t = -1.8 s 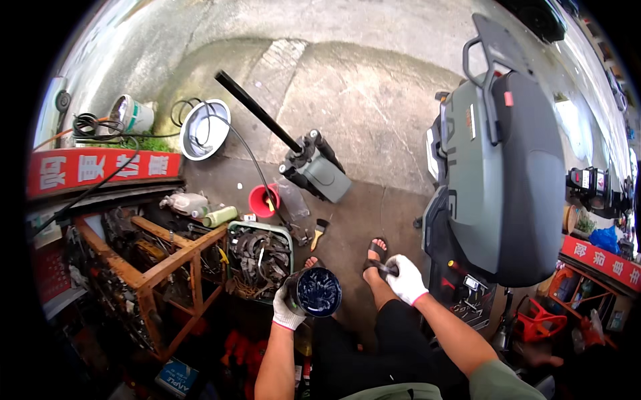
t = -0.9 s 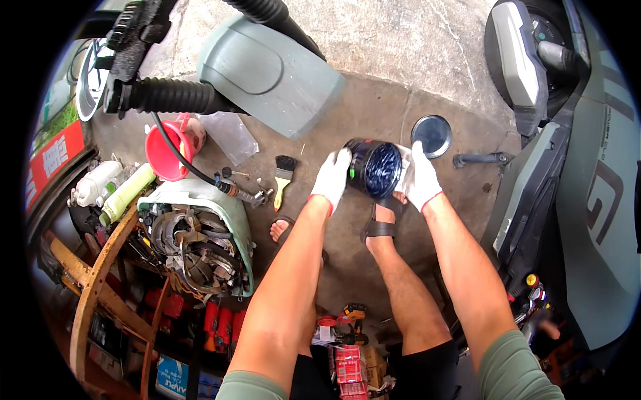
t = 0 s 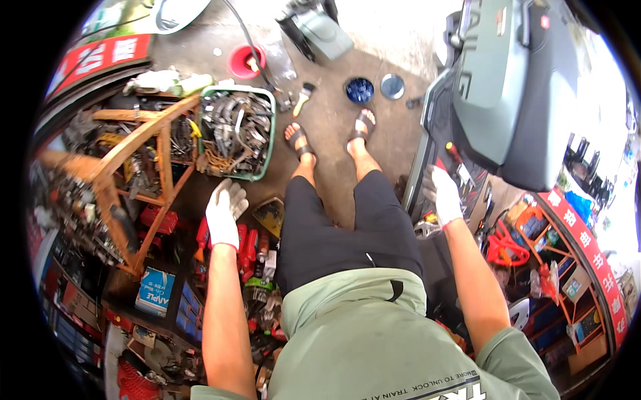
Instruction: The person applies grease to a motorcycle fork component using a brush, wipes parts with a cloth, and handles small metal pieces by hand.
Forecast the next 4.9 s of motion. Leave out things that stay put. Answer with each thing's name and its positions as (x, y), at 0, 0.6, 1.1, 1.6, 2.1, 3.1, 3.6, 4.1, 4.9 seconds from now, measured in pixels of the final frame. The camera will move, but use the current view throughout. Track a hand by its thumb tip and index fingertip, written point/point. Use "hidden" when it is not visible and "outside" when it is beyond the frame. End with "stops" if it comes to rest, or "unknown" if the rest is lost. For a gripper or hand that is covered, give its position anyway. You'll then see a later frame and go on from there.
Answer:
left hand: (222, 188)/(228, 180) (241, 239)/(242, 230) (301, 261)/(298, 255) (319, 251)/(318, 246) (366, 263)/(367, 256) (402, 287)/(399, 283) (423, 276)/(421, 273) (441, 297)/(440, 298) (426, 314)/(425, 313)
right hand: (436, 171)/(428, 167) (427, 143)/(423, 142) (383, 90)/(385, 97) (282, 165)/(290, 166) (255, 189)/(260, 189) (322, 316)/(322, 312) (346, 305)/(341, 301) (391, 319)/(390, 317) (384, 332)/(382, 329)

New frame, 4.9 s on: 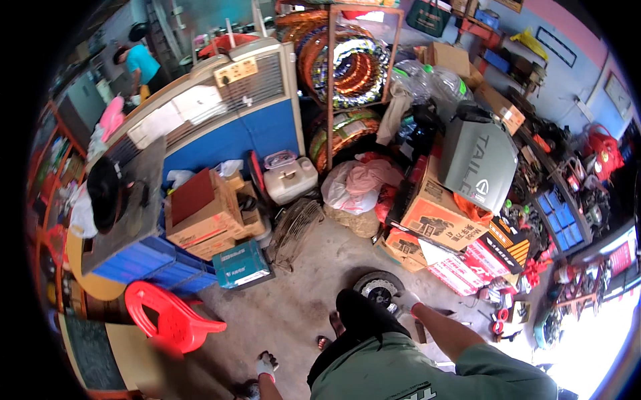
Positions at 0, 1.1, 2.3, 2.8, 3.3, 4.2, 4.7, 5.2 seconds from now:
leopard-print rag: hidden (361, 187) (370, 183) (373, 189) (369, 169) (407, 164) (355, 204) (330, 251)
leopard-print rag: hidden hidden hidden (366, 178) (364, 155) (359, 165) (369, 164) hidden
left hand: (267, 353)/(267, 351) (274, 284)/(275, 284) (276, 265)/(277, 270) (291, 238)/(291, 243) (366, 157)/(364, 163) (357, 171)/(352, 171) (361, 194)/(364, 202) (343, 244)/(336, 251)
right hand: (392, 298)/(395, 298) (372, 194)/(372, 196) (375, 183)/(374, 181) (378, 186)/(375, 184) (370, 171)/(369, 172) (414, 167)/(413, 169) (358, 201)/(359, 203) (374, 292)/(374, 293)

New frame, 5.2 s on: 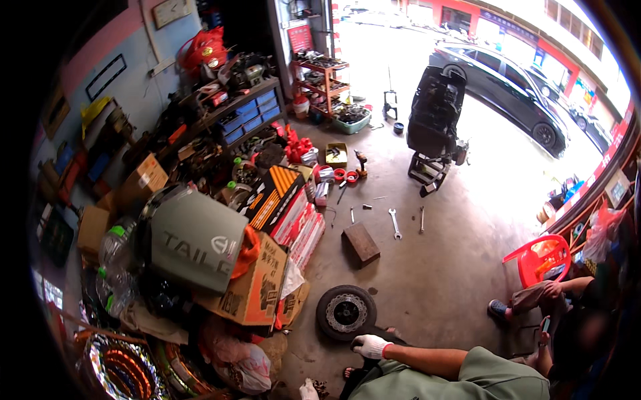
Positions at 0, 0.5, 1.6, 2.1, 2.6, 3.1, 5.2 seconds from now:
leopard-print rag: (319, 387) (355, 331) (372, 255) (361, 182) (369, 122) (367, 96) hidden
brown wooden block: (361, 245) (361, 245) (369, 239) (368, 168) (371, 111) (375, 88) hidden
left hand: (308, 378)/(316, 381) (346, 322)/(349, 317) (371, 246)/(365, 248) (366, 173)/(360, 176) (372, 116)/(368, 118) (370, 92)/(369, 93) (395, 97)/(397, 97)
right hand: (353, 349)/(353, 346) (444, 267)/(443, 268) (487, 290)/(486, 294) (438, 213)/(438, 218) (381, 107)/(380, 111) (384, 85)/(384, 88) (385, 129)/(385, 130)

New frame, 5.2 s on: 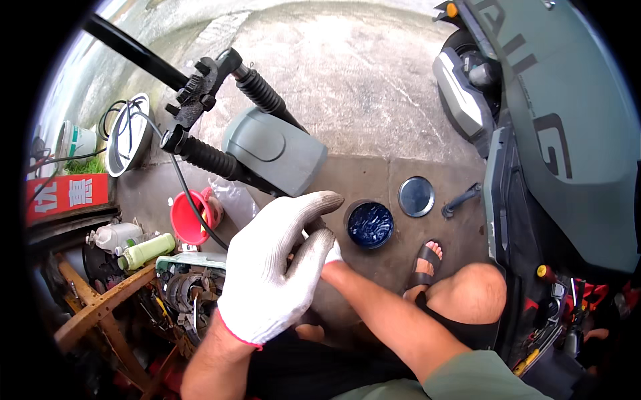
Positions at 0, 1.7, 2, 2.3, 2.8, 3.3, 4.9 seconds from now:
round grease tub lid: (416, 196) (372, 213) (371, 217) (371, 229) stops
metal spray gun on a black hose: hidden (261, 289) (261, 289) (263, 270) (282, 241) (281, 255) (236, 62)
left hand: (320, 234)/(333, 201) (241, 261)/(243, 239) (233, 241)/(235, 233) (231, 241)/(232, 240) (222, 234)/(216, 231) (217, 259)/(209, 239) (197, 77)/(190, 68)
right hand: (320, 241)/(320, 237) (367, 240)/(358, 226) (367, 245)/(360, 229) (363, 222)/(354, 205) (355, 235)/(349, 212) (299, 150)/(293, 147) (232, 83)/(238, 79)

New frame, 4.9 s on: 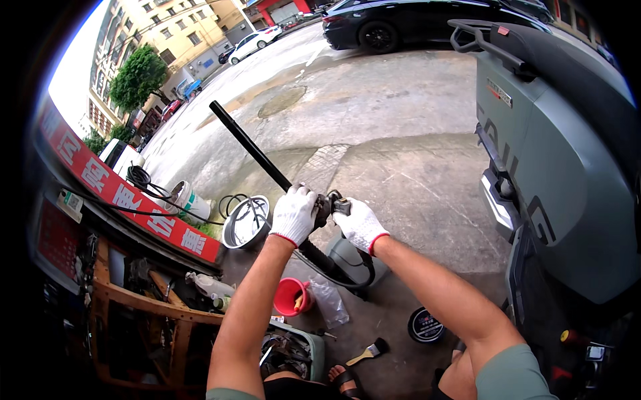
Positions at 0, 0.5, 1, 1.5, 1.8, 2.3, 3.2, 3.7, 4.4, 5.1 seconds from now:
metal spray gun on a black hose: (339, 205) (330, 202) (333, 202) (315, 221) (300, 240) (266, 265) (350, 287) (377, 268) (339, 193) (330, 201)
left hand: (316, 205)/(312, 199) (316, 206)/(311, 202) (316, 202)/(312, 200) (261, 236)/(254, 236) (204, 217)/(199, 213) (52, 207)/(47, 199) (61, 206)/(62, 207) (152, 266)/(159, 254) (310, 206)/(313, 195) (314, 205)/(315, 197)
right hand: (336, 214)/(340, 211) (328, 216)/(334, 209) (335, 205)/(338, 203) (328, 213)/(323, 212) (309, 248)/(301, 234) (262, 263)/(279, 244) (339, 284)/(341, 284) (365, 267)/(370, 266) (336, 203)/(340, 210) (328, 211)/(326, 212)

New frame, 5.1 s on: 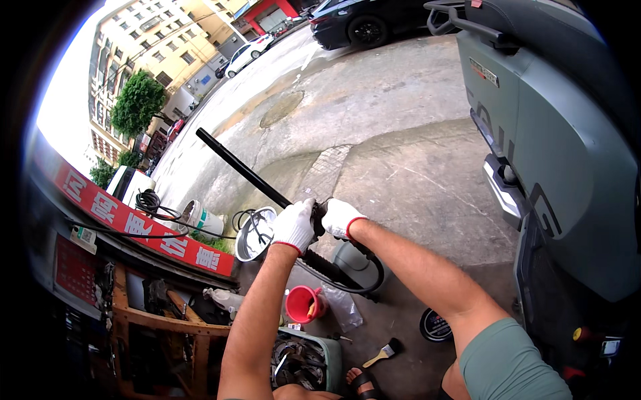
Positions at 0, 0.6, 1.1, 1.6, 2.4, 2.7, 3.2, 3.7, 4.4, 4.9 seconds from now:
left hand: (310, 215)/(311, 207) (314, 214)/(313, 209) (314, 213)/(312, 208) (313, 214)/(311, 209) (314, 219)/(313, 216) (315, 219)/(314, 216) (321, 217)/(321, 213) (322, 215)/(322, 214) (318, 216)/(319, 216) (318, 218)/(318, 217)
right hand: (326, 219)/(325, 220) (327, 215)/(331, 214) (326, 214)/(332, 209) (325, 217)/(332, 209) (330, 217)/(335, 212) (332, 225)/(338, 218) (333, 235)/(340, 224) stops

